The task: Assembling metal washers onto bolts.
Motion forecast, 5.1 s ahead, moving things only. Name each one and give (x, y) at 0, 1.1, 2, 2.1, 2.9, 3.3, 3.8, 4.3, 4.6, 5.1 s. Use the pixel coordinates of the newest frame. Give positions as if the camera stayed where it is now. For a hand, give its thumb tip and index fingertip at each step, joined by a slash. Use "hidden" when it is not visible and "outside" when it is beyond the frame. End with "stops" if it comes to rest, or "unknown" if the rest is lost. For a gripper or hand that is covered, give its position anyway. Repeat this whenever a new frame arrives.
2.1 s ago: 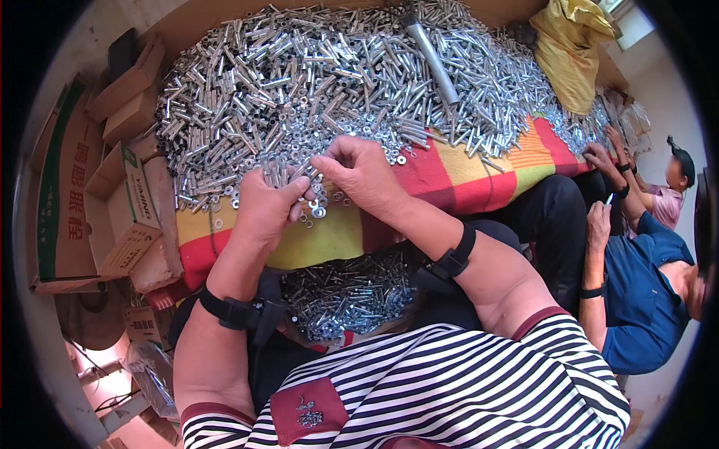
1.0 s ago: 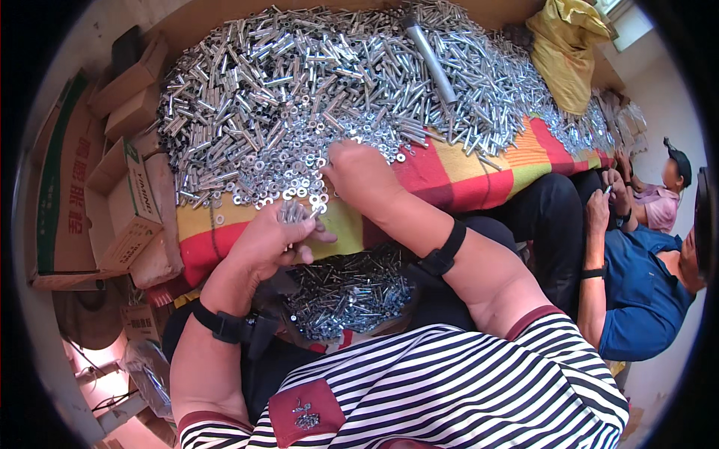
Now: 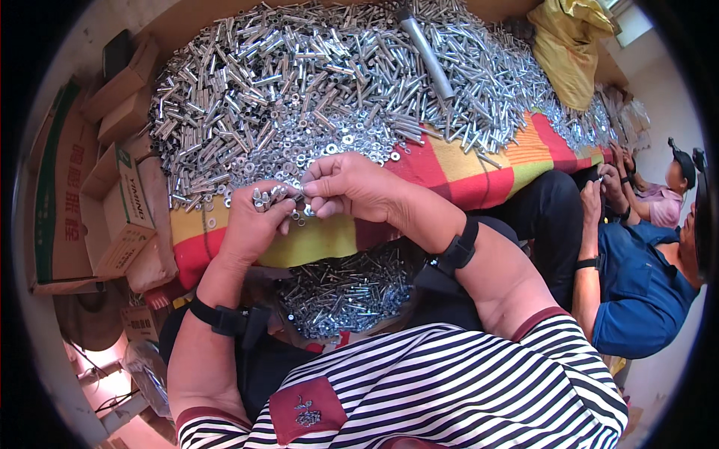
bunch of silver bolts: (270, 198) (269, 193) (271, 174) (265, 174) (269, 184) (254, 191) (260, 193) (244, 194) (286, 232) (259, 209)
silver sleeved bolt: (294, 195) (297, 188) (298, 176) (292, 177) (294, 186) (286, 191) (288, 196) hidden hidden hidden
left hand: (293, 202)/(295, 195) (293, 195)/(291, 193) (293, 181)/(297, 180) (287, 178)/(291, 178) (297, 192)/(294, 192) (285, 197)/(284, 196) (287, 199)/(286, 202) (275, 188)/(274, 195) (306, 245)/(309, 242) (276, 209)/(279, 210)
right hand: (308, 181)/(306, 184) (312, 175)/(314, 174) (310, 168)/(305, 164) (304, 168)/(299, 164) (309, 182)/(311, 177) (304, 186)/(288, 173) (295, 186)/(308, 190) (344, 161)/(293, 159) (334, 191)/(334, 177) (321, 210)/(319, 203)

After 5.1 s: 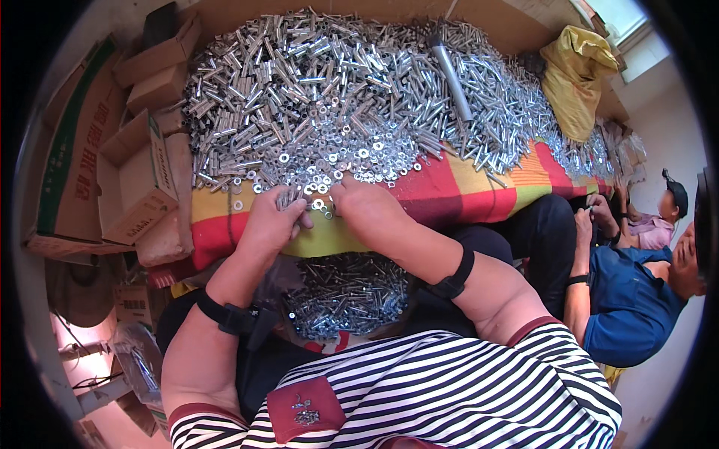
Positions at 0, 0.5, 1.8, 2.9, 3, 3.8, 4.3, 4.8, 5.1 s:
bunch of silver bolts: (288, 199) (304, 207) (289, 201) (307, 221) (309, 217) (306, 198) (302, 193) (302, 191) (314, 191)
silver sleeved bolt: hidden (326, 208) (316, 199) (334, 250) hidden hidden hidden hidden hidden
left hand: (305, 200)/(307, 202) (322, 216)/(320, 211) (309, 203)/(307, 200) (326, 237)/(323, 232) (324, 227)/(325, 228) (323, 207)/(321, 203) (321, 201)/(322, 197) (323, 194)/(323, 192) (333, 196)/(335, 194)
right hand: (346, 207)/(344, 201) (336, 202)/(348, 204) (328, 192)/(322, 189) (347, 184)/(354, 180) (350, 185)/(352, 181) (349, 192)/(350, 188) (335, 176)/(333, 182) (349, 165)/(355, 163) (351, 180)/(350, 179)

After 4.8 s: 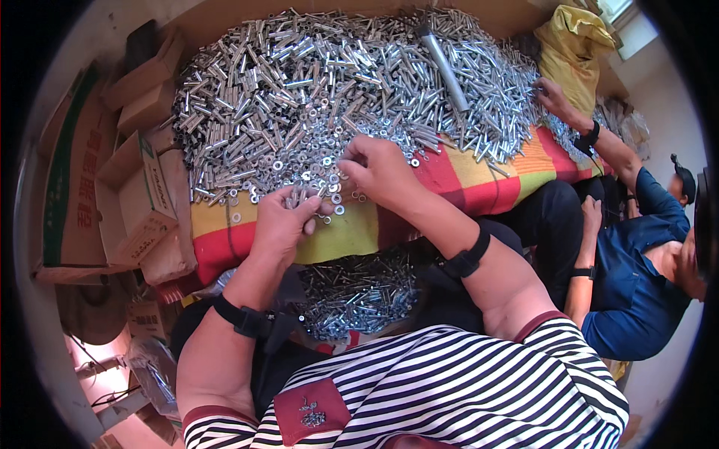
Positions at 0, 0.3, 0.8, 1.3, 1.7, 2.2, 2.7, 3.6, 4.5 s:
bunch of silver bolts: (298, 198) (310, 197) (315, 183) (337, 202) (313, 219) (292, 200) (291, 204) (318, 184) (313, 186)
silver sleeved bolt: hidden (335, 194) (338, 187) (363, 206) (343, 249) hidden hidden hidden hidden
left hand: (319, 199)/(319, 197) (330, 200)/(331, 197) (336, 189)/(337, 188) (355, 212)/(352, 211) (333, 232)/(332, 230) (307, 200)/(312, 204) (310, 207)/(311, 206) (336, 191)/(340, 184) (334, 188)/(335, 189)
right hand: (343, 166)/(349, 164) (346, 182)/(346, 182) (347, 177)/(349, 179) (364, 125)/(331, 141) (353, 192)/(355, 180) (343, 215)/(338, 208) (349, 213)/(347, 205) (357, 172)/(358, 180) (352, 175)/(351, 174)

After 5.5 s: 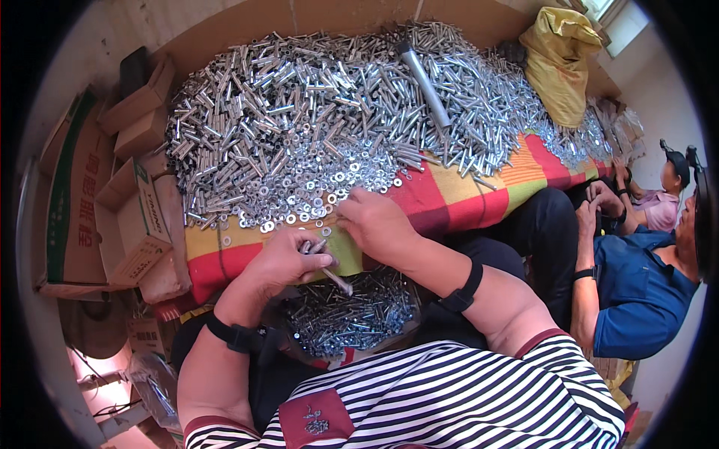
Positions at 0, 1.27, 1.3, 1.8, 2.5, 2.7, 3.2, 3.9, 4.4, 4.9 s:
bunch of silver bolts: (312, 246) (306, 223) (305, 221) (300, 216) (298, 215) (293, 216) (302, 209) (291, 219) (262, 210) (318, 226)
silver sleeved bolt: hidden (327, 221) (326, 219) (321, 211) (319, 210) (319, 209) (323, 203) hidden hidden hidden
left hand: (328, 253)/(326, 257) (326, 226)/(328, 222) (324, 225)/(327, 220) (318, 217)/(322, 213) (318, 217)/(320, 213) (314, 215)/(315, 210) (316, 207)/(318, 211) (304, 217)/(305, 215) (258, 189)/(278, 192) (335, 226)/(337, 231)
right hand: (346, 221)/(346, 211) (335, 205)/(334, 210) (334, 204)/(333, 209) (329, 196)/(327, 201) (346, 195)/(353, 187) (338, 197)/(341, 195) (333, 197)/(329, 193) (336, 198)/(326, 191) (343, 207)/(342, 202) (347, 200)/(348, 202)

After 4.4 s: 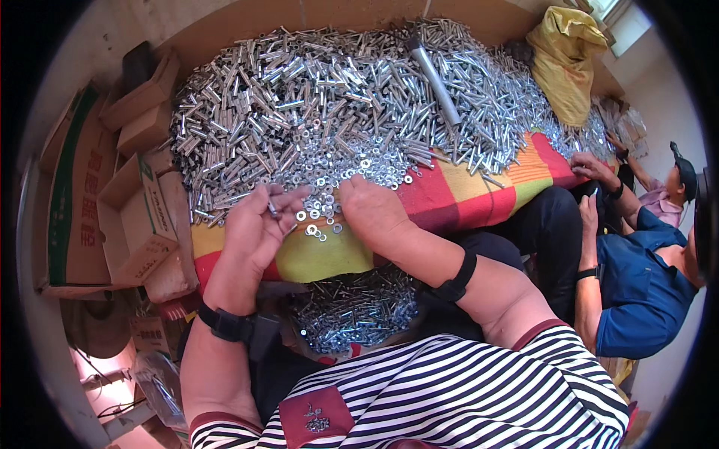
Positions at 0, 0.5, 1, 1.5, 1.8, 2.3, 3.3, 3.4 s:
bunch of silver bolts: (272, 207) (329, 223) (326, 203) (321, 205) (321, 201) (336, 190) (351, 227) (335, 221)
left hand: (268, 185)/(287, 188) (346, 223)/(347, 228) (338, 194)/(341, 196) (333, 206)/(336, 202) (332, 200)/(333, 197) (341, 190)/(345, 191) (347, 225)/(352, 226) (340, 217)/(344, 220)
right hand: (353, 203)/(353, 198) (359, 197)/(360, 199) (369, 181)/(366, 180) (372, 171)/(374, 169) (359, 173)/(362, 172) (364, 176)/(363, 170) (373, 165)/(333, 167) (373, 171)/(331, 167)

